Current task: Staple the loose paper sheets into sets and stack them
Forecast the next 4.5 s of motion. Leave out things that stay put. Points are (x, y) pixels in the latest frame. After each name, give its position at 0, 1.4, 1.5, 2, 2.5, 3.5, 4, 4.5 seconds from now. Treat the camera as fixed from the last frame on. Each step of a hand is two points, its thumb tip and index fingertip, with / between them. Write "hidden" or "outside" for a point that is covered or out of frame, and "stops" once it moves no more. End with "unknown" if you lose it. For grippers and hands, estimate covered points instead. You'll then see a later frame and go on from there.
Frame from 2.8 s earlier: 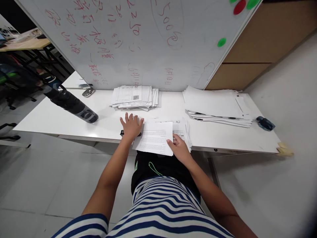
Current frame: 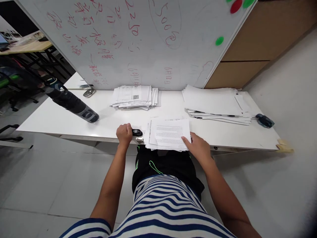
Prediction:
printed paper sheets with QR code: (132, 95) (132, 95) (133, 92) (131, 92) (131, 92) (135, 91) (154, 89) (167, 131)
left hand: (128, 124)/(131, 131) (139, 100)/(136, 97) (140, 99)/(136, 94) (139, 100)/(136, 99) (135, 97)/(134, 96) (138, 93)/(136, 95) (135, 98)/(136, 99) (139, 130)/(138, 124)
right hand: (183, 137)/(186, 136) (197, 129)/(197, 125) (197, 129)/(197, 125) (197, 129)/(197, 125) (197, 128)/(197, 125) (197, 128)/(197, 125) (197, 128)/(194, 118) (184, 132)/(182, 128)

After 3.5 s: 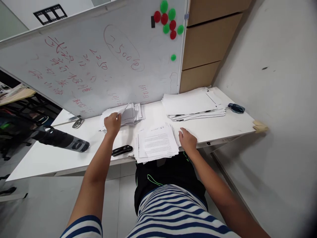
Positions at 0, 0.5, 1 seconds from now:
printed paper sheets with QR code: (117, 113) (124, 111) (148, 143)
left hand: (119, 114)/(119, 116) (107, 124)/(111, 123) (122, 150)/(122, 144)
right hand: (181, 132)/(181, 128) (172, 134)/(171, 124) (162, 140)/(162, 137)

